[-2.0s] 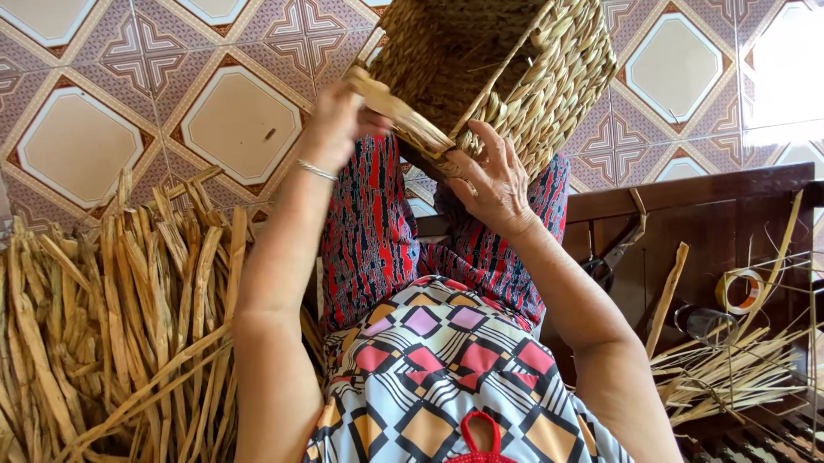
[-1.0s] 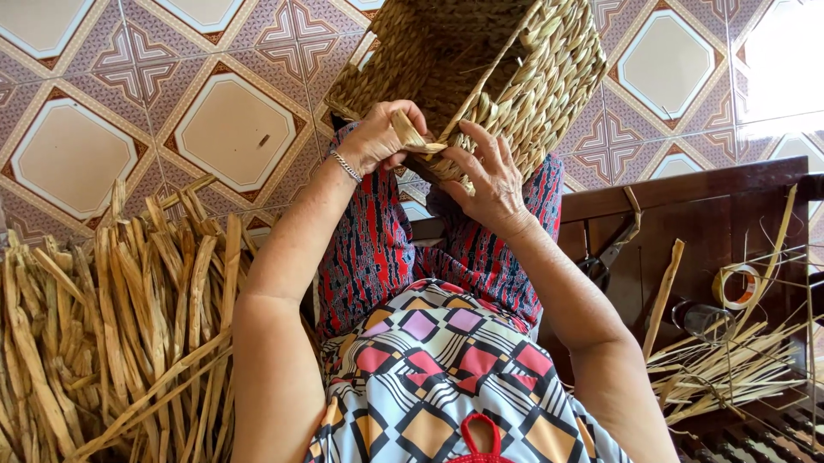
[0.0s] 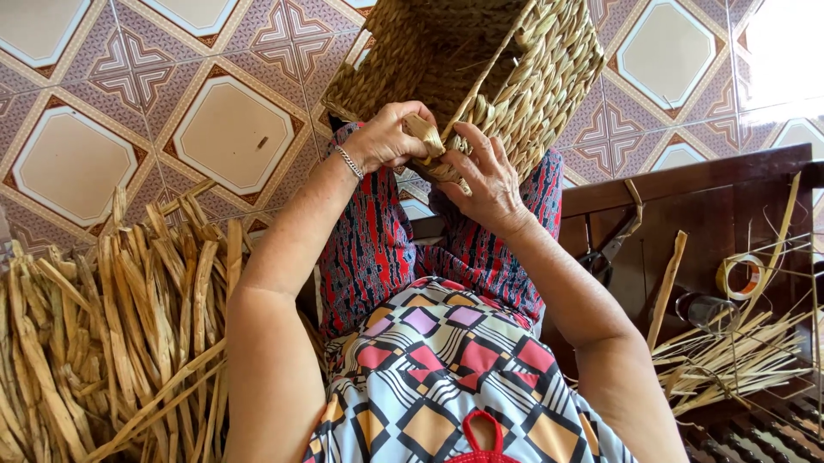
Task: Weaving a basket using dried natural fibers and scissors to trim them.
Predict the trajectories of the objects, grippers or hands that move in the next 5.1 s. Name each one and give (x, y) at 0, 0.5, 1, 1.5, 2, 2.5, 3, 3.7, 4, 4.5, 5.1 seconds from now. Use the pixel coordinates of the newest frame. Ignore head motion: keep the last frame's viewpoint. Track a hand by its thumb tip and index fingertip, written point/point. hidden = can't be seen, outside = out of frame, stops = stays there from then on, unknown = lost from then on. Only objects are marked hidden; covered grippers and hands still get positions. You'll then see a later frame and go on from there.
rectangular woven basket: (469, 77) (465, 75) (462, 75) (465, 82) (467, 80) (467, 84) (471, 91) (470, 80) (468, 72) (454, 85) (469, 72)
flat dried fiber strand: (424, 134) (413, 141) (423, 137) (476, 209) (480, 213) (462, 239) (459, 243) (466, 222) (513, 197) (618, 114) (515, 105)
left hand: (431, 151)/(432, 131) (427, 148)/(430, 141) (419, 127)/(423, 124) (426, 153)/(428, 124) (436, 143)/(429, 150) (445, 164)/(432, 155) (437, 164)/(431, 156) (408, 177)/(405, 116) (434, 131)/(428, 119) (502, 84)/(464, 87) (525, 64)/(532, 35)
right hand: (446, 187)/(448, 155) (441, 165)/(452, 152) (449, 161)/(454, 163) (528, 261)/(536, 265) (530, 212)/(514, 205) (440, 209)/(453, 221) (445, 219)/(463, 235) (460, 211)/(466, 218) (504, 182)/(488, 178) (603, 44)/(582, 44) (513, 84)/(523, 105)

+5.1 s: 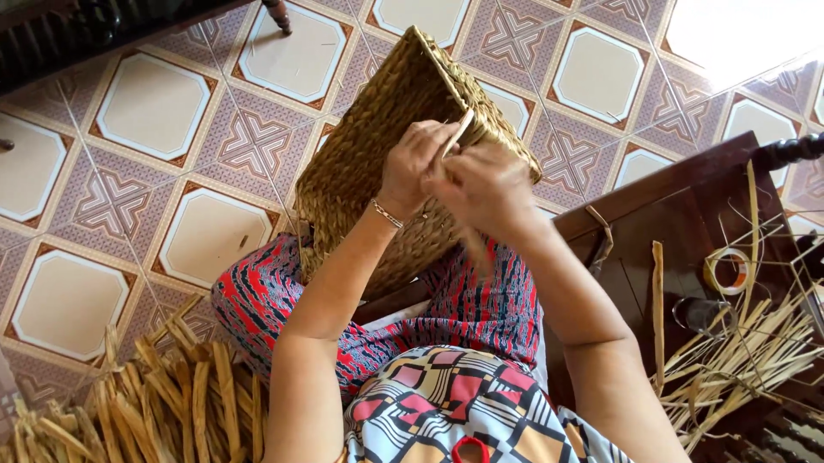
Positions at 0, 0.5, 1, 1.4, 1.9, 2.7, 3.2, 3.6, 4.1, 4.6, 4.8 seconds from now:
flat dried fiber strand: (453, 186) (385, 82) (400, 88) (447, 88) (461, 80) (463, 100) (493, 194) (484, 190) (505, 197) (411, 71) (412, 70)
left hand: (453, 148)/(452, 123) (356, 71)/(343, 65) (368, 65)/(347, 72) (439, 102)/(441, 101) (458, 126)/(457, 102) (463, 140)/(456, 103) (467, 141)/(470, 126) (463, 129)/(463, 110) (474, 137)/(477, 107) (422, 81)/(417, 80) (404, 53)/(358, 17)
right hand: (446, 170)/(461, 184) (464, 131)/(480, 102) (473, 130)/(482, 102) (475, 133)/(497, 112) (474, 134)/(493, 131) (482, 155)/(488, 158) (518, 262)/(523, 256) (477, 178)/(482, 190) (516, 171)/(504, 199) (472, 128)/(482, 111) (467, 134)/(482, 111)

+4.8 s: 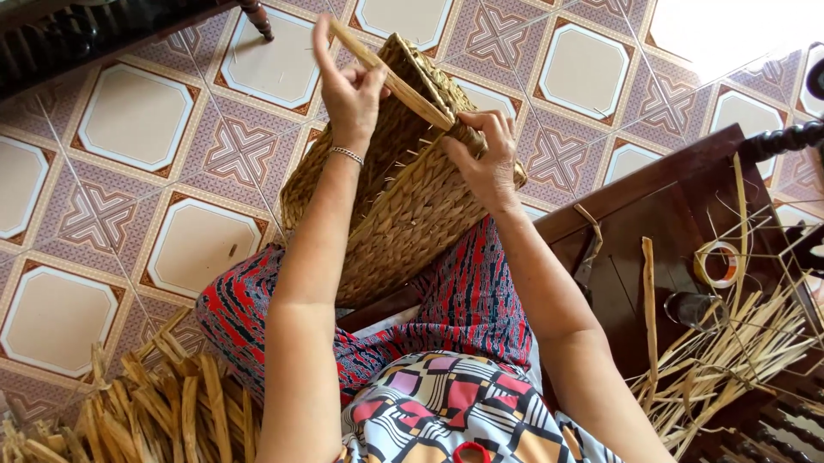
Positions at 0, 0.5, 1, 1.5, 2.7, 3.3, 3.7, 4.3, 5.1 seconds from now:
flat dried fiber strand: (390, 77) (410, 95) (421, 98) (431, 97) (451, 194) (449, 212) (369, 129) (399, 118) (411, 130)
left hand: (381, 60)/(333, 26) (390, 74)/(389, 75) (434, 124)/(429, 101) (438, 135)/(434, 108) (434, 144)/(423, 140) (430, 163)/(429, 138) (408, 134)/(409, 134) (381, 123)/(373, 95) (414, 141)/(417, 128)
right hand: (447, 141)/(462, 117) (460, 139)/(466, 121) (456, 139)/(475, 131) (461, 142)/(466, 133) (462, 219)/(473, 215) (439, 209)/(448, 218) (455, 133)/(473, 109) (443, 156)/(464, 103) (441, 159)/(466, 105)

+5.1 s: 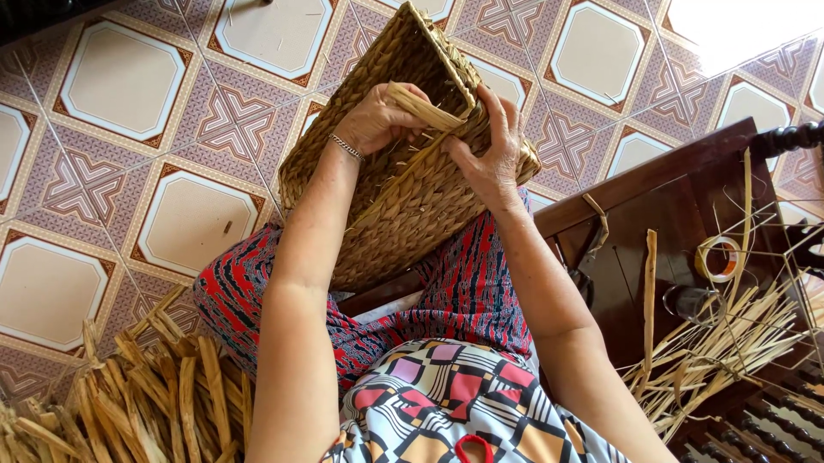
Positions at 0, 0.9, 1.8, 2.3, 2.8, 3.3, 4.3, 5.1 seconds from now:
flat dried fiber strand: (422, 109) (433, 113) (439, 117) (451, 175) (441, 171) (446, 167) (413, 99) (422, 108)
left hand: (424, 121)/(428, 108) (446, 135)/(438, 117) (438, 121)/(445, 118) (443, 150)/(444, 127) (440, 117)/(437, 110) (446, 116)/(444, 113) (399, 101)/(389, 62) (413, 103)/(422, 93)
right hand: (452, 142)/(483, 84) (456, 143)/(485, 110) (453, 155)/(463, 154) (468, 234)/(461, 225) (438, 161)/(445, 177) (439, 175)/(450, 193) (449, 137)/(495, 70) (451, 139)/(492, 74)

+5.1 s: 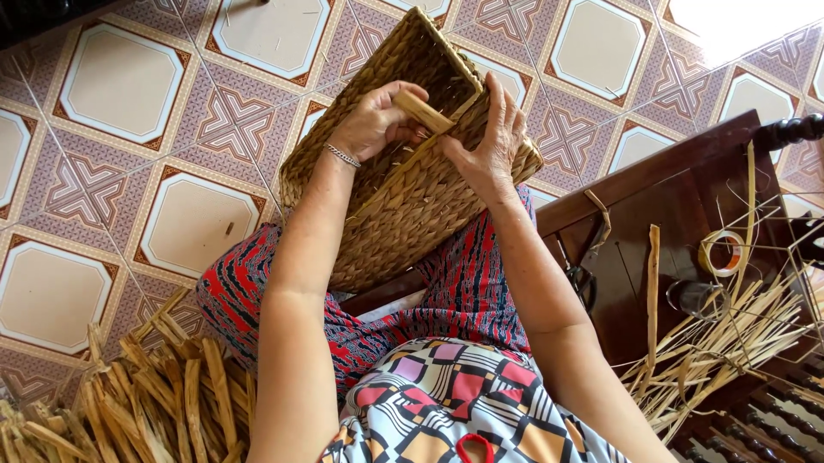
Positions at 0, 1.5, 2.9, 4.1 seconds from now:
flat dried fiber strand: (421, 111) (427, 119) (437, 125) (387, 115)
left hand: (412, 106)/(421, 95) (432, 132)/(429, 119) (433, 134)/(426, 131) (424, 123)/(423, 136)
right hand: (450, 141)/(491, 75) (431, 152)/(446, 141) (436, 157)/(448, 175) (459, 126)/(473, 113)

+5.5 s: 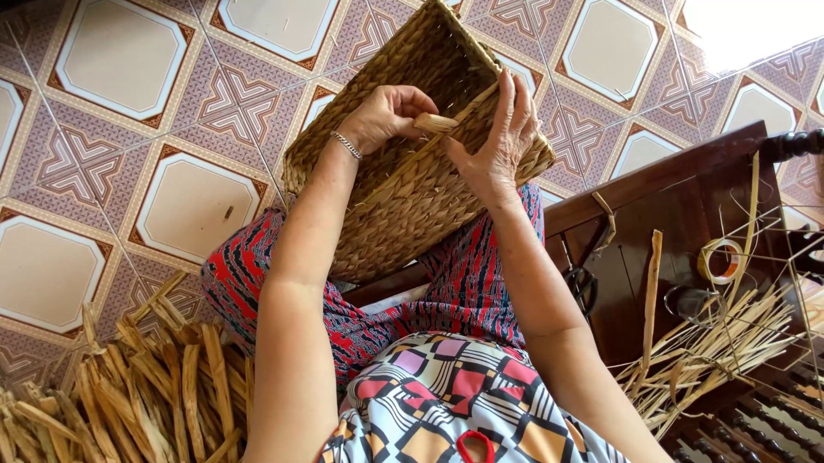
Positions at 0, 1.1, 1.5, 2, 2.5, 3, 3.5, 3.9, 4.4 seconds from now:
flat dried fiber strand: (434, 125) (438, 124) (438, 166) (442, 157) (437, 155) (434, 144) (406, 115) (429, 132) (426, 130)
left hand: (431, 126)/(435, 110) (423, 128)/(432, 117) (440, 144)/(441, 121) (438, 140)/(435, 125) (439, 129)/(432, 129) (434, 147)/(433, 128) (424, 120)/(398, 77) (408, 132)/(417, 120) (416, 141)/(418, 120)
right hand: (451, 139)/(507, 71) (446, 157)/(450, 163) (445, 193)/(447, 198) (444, 169)/(445, 188) (432, 175)/(443, 192) (424, 155)/(445, 175) (446, 130)/(503, 67) (432, 150)/(498, 81) (438, 149)/(499, 79)

